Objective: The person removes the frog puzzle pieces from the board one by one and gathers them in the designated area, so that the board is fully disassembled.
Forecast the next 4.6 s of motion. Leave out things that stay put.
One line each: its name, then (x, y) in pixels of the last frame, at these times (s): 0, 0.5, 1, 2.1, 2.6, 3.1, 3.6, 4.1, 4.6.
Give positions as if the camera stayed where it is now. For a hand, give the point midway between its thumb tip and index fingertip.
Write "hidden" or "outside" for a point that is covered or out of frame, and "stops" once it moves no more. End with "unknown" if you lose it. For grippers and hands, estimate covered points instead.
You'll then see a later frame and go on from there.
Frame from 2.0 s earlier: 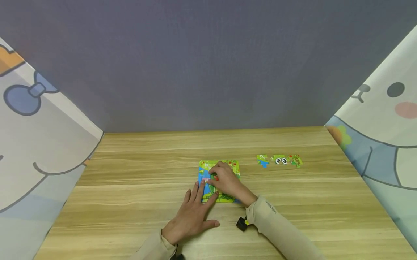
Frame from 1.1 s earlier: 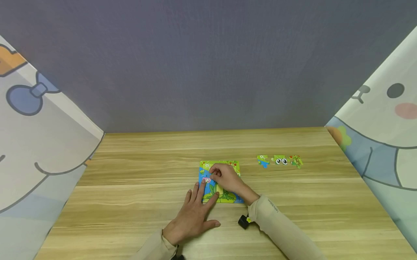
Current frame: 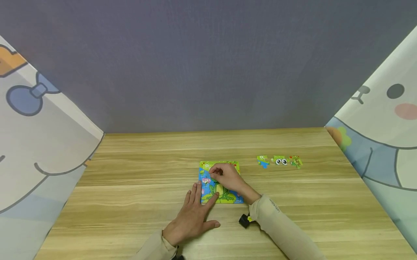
blue puzzle piece with pink lotus: (207, 178) (208, 176) (207, 178) (207, 176) (212, 168) (229, 163) (247, 162) (261, 168) (266, 175)
right hand: (208, 178) (210, 174) (209, 178) (209, 175) (215, 167) (232, 159) (252, 158) (266, 164) (271, 173)

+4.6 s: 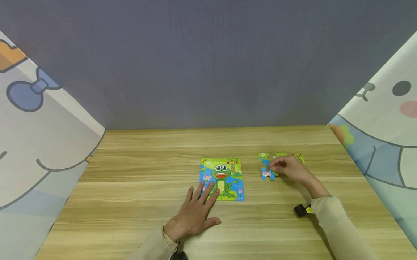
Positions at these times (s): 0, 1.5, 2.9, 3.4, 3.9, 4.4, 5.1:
frog mouth puzzle piece: (221, 176) (221, 176) (221, 177) (221, 176) (221, 177) (228, 172) (249, 167)
right hand: (273, 171) (248, 167) (218, 180) (218, 180) (220, 173) (229, 165) (251, 160)

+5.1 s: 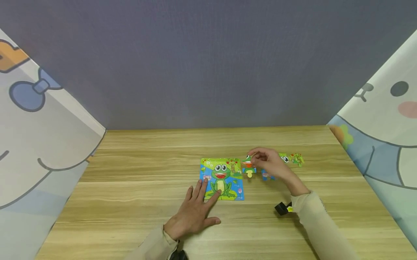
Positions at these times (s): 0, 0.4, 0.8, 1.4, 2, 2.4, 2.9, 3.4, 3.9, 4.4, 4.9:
frog mouth puzzle piece: (249, 167) (260, 167) (269, 169) (280, 173) (289, 174) stops
right hand: (251, 159) (262, 160) (272, 162) (284, 167) (291, 169) (291, 170) (288, 167) (267, 167) (242, 171) (232, 176) (231, 181)

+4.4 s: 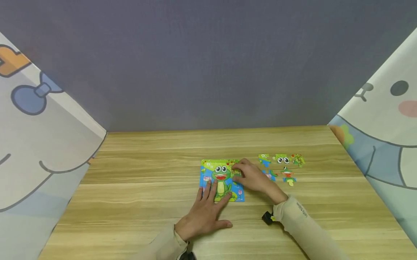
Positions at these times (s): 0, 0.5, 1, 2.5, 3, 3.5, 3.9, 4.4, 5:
blue and green puzzle piece: (235, 177) (235, 177) (236, 177) (234, 178) (237, 176) (250, 172) (260, 171) (273, 171) (289, 171)
right hand: (232, 177) (231, 182) (229, 182) (231, 177) (238, 171) (253, 166) (263, 166) (276, 166) (294, 166)

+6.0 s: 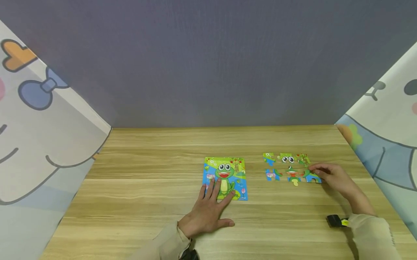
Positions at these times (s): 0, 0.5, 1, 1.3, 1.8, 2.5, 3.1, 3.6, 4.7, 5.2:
right hand: (317, 172) (317, 172) (319, 170) (313, 167) (266, 166) (215, 181) (210, 188) (209, 189) (209, 189) (210, 185)

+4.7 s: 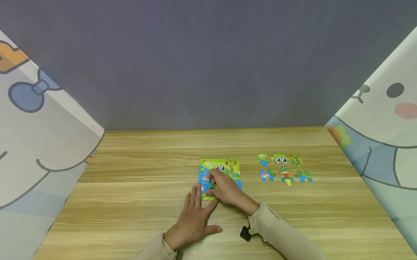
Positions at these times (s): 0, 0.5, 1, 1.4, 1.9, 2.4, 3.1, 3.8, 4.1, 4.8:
corner puzzle piece with lotus bud and lily pad: (208, 188) (207, 188) (209, 186) (220, 181) (236, 181) (253, 186) (268, 192) (272, 195) stops
right hand: (205, 190) (206, 186) (209, 181) (220, 175) (236, 174) (254, 179) (269, 186) (273, 189) (274, 187) (254, 177)

